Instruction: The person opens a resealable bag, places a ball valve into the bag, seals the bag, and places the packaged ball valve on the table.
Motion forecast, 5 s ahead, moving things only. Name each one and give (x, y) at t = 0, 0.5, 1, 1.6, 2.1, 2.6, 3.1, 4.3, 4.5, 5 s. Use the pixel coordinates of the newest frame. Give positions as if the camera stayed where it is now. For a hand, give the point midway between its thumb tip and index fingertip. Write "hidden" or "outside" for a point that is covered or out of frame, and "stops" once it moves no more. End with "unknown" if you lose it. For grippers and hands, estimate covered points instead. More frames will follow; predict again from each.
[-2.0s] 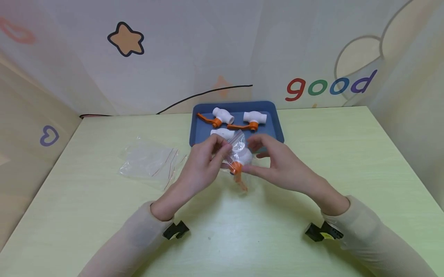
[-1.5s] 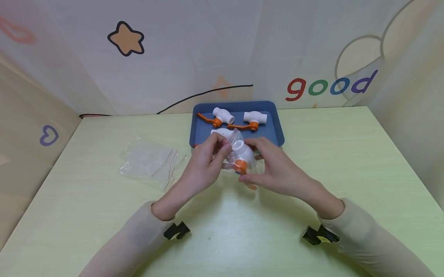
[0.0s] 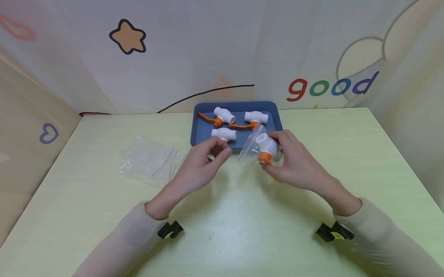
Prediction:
bagged white ball valve with orange handle: (265, 151) (286, 143) (313, 137) (322, 139) (325, 137) (332, 135) (334, 134) (338, 138) stops
left hand: (232, 151) (227, 155) (219, 159) (215, 163) (213, 163) (209, 163) (200, 158) (180, 155) (176, 156) (177, 160)
right hand: (265, 151) (286, 144) (309, 137) (319, 141) (323, 139) (329, 137) (330, 136) (300, 151) (297, 155) (289, 163)

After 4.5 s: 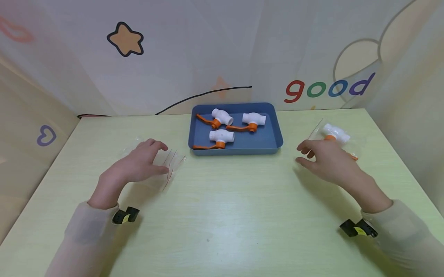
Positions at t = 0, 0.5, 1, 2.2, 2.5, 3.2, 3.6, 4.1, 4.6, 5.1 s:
clear resealable bag: (148, 158) (149, 158) (156, 160) (156, 156) (158, 155) (164, 153) (170, 155) (187, 160) (206, 169) (217, 174)
left hand: (174, 158) (175, 162) (176, 161) (174, 153) (176, 153) (181, 150) (188, 152) (204, 159) (221, 168) (230, 173)
right hand: (294, 156) (286, 164) (286, 166) (284, 167) (283, 167) (279, 167) (275, 165) (269, 167) (256, 173) (246, 175)

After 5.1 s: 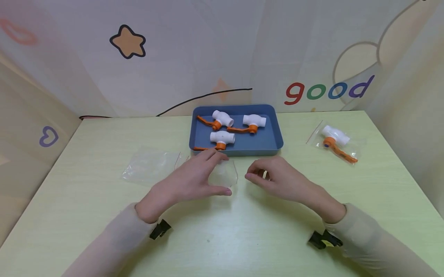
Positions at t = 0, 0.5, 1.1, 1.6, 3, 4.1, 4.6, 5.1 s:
clear resealable bag: (219, 175) (223, 179) (225, 182) (226, 179) (226, 177) (224, 174) stops
right hand: (247, 176) (242, 177) (243, 175) (244, 171) (237, 172) (235, 174) (239, 169) (242, 154)

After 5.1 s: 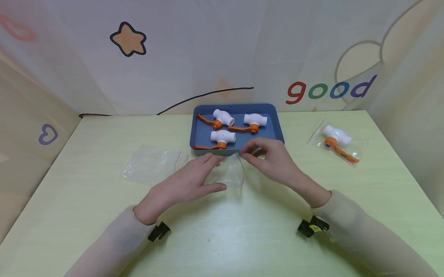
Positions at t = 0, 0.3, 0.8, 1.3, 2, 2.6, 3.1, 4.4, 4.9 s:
clear resealable bag: (225, 172) (224, 173) (226, 175) (227, 175) (226, 175) (222, 173) (215, 169) (211, 163) (215, 163)
white ball valve with orange handle: (223, 139) (223, 139) (223, 139) (222, 139) (223, 138) (230, 131) (249, 129) (254, 145) (246, 152)
left hand: (228, 171) (228, 172) (228, 174) (229, 175) (229, 175) (225, 172) (219, 168) (215, 162) (219, 162)
right hand: (243, 154) (240, 147) (235, 137) (231, 136) (232, 135) (239, 129) (258, 125) (263, 139) (256, 146)

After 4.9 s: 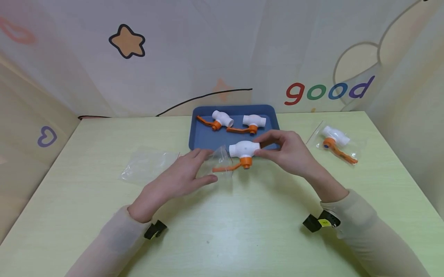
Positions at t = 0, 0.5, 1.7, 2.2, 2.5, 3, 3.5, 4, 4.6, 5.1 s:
clear resealable bag: (214, 165) (217, 164) (220, 164) (225, 165) (226, 165) (227, 165) (224, 163) (226, 164) (229, 165) (234, 164)
white ball valve with orange handle: (245, 153) (242, 156) (235, 158) (232, 162) (231, 163) (230, 162) (224, 158) (226, 158) (227, 159) (230, 163)
left hand: (218, 164) (220, 164) (227, 164) (233, 163) (235, 164) (235, 163) (230, 158) (232, 157) (230, 150) (219, 146)
right hand: (255, 147) (252, 149) (246, 152) (241, 154) (241, 154) (240, 152) (244, 165) (238, 161) (241, 153) (244, 149)

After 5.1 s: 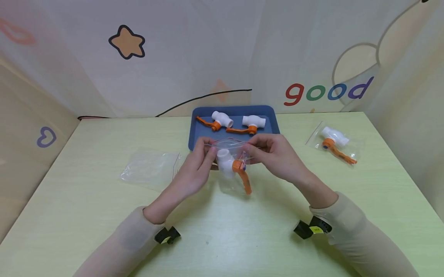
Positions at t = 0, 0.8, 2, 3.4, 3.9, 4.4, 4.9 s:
clear resealable bag: (233, 165) (238, 166) (237, 165) (238, 170) (236, 172) (238, 173) (239, 175)
white ball valve with orange handle: (230, 163) (234, 163) (233, 165) (235, 170) (233, 170) (235, 171) (236, 173)
left hand: (219, 146) (221, 151) (223, 152) (229, 156) (229, 157) (231, 159) (234, 161)
right hand: (244, 149) (250, 147) (251, 148) (247, 154) (244, 156) (243, 158) (242, 160)

